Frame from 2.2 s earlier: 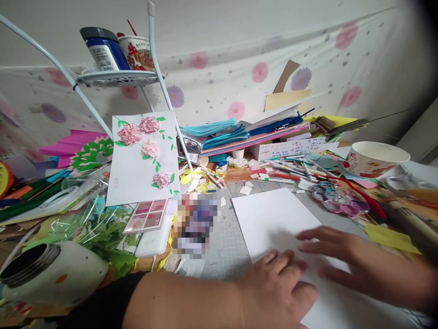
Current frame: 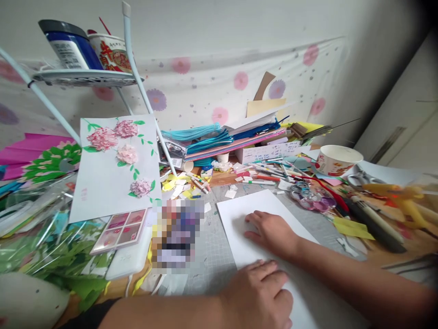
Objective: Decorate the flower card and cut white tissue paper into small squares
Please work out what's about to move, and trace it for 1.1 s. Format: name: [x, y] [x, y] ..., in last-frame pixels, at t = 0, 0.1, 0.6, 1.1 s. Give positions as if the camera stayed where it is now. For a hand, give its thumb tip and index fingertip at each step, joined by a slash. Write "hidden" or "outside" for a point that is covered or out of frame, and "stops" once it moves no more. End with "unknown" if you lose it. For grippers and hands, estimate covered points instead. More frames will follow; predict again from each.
left hand: [291, 324]/[281, 299] [291, 321]/[280, 297] [286, 293]/[288, 295] [299, 306]/[307, 288]
right hand: [247, 232]/[247, 223] [246, 232]/[247, 223] [267, 252]/[258, 241] outside/[308, 284]

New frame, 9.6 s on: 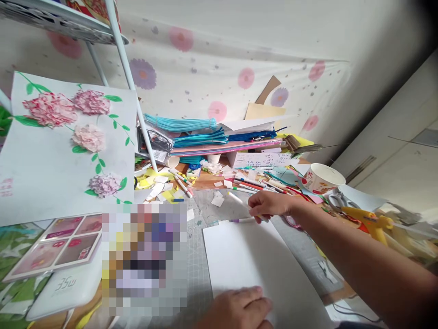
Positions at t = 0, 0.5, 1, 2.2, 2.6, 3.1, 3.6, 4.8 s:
white marker with yellow ends: hidden hidden [255, 196] [267, 246] [266, 252] [269, 245] [279, 267] [282, 250]
white marker with blue-purple ends: [243, 219] [240, 181] [215, 192] stops
right hand: [249, 210]/[253, 213] [242, 194]/[244, 195] [241, 198]/[246, 205] [253, 244]/[259, 245] [253, 251]/[258, 253] [255, 243]/[260, 247] [264, 266]/[267, 270] [269, 250]/[271, 250]

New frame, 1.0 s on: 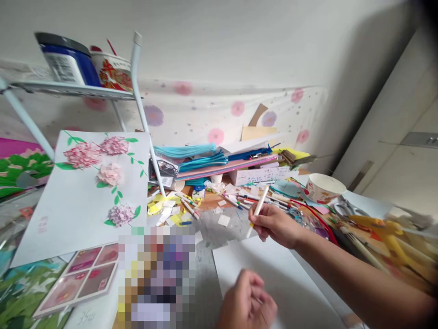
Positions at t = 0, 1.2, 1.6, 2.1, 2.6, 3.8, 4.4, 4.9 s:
white marker with yellow ends: [258, 210] [276, 261] [276, 267] [278, 259] [291, 283] [292, 264] [273, 267] [282, 258]
right hand: [245, 214]/[250, 220] [262, 259]/[269, 260] [263, 268]/[268, 270] [264, 258]/[270, 263] [276, 282]/[280, 287] [279, 265]/[282, 265] [263, 269]/[265, 270] [271, 256]/[273, 261]

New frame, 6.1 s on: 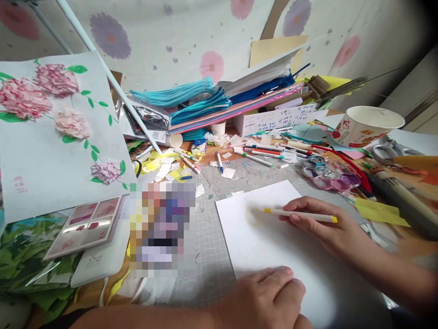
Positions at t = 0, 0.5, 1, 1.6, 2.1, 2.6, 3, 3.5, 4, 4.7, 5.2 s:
white marker with yellow ends: [298, 215] [306, 218] [326, 207] [346, 222] [340, 221] [336, 230] [357, 225] [330, 213] [349, 225] [372, 219] [399, 254]
left hand: [296, 306]/[299, 289] [299, 302]/[301, 291] [300, 302]/[301, 289] [303, 315]/[300, 299] [299, 312]/[296, 303] [303, 314]/[294, 323] [296, 312]/[289, 327] [295, 312]/[289, 326] [300, 316]/outside outside outside
right hand: [289, 217]/[287, 215] [295, 217]/[293, 219] [317, 208]/[309, 205] [326, 215]/[324, 215] [326, 219]/[325, 215] [324, 230]/[320, 230] [342, 219]/[342, 226] [317, 212]/[315, 213] [335, 219]/[337, 225] [355, 223]/[337, 211] [360, 257]/[355, 238]

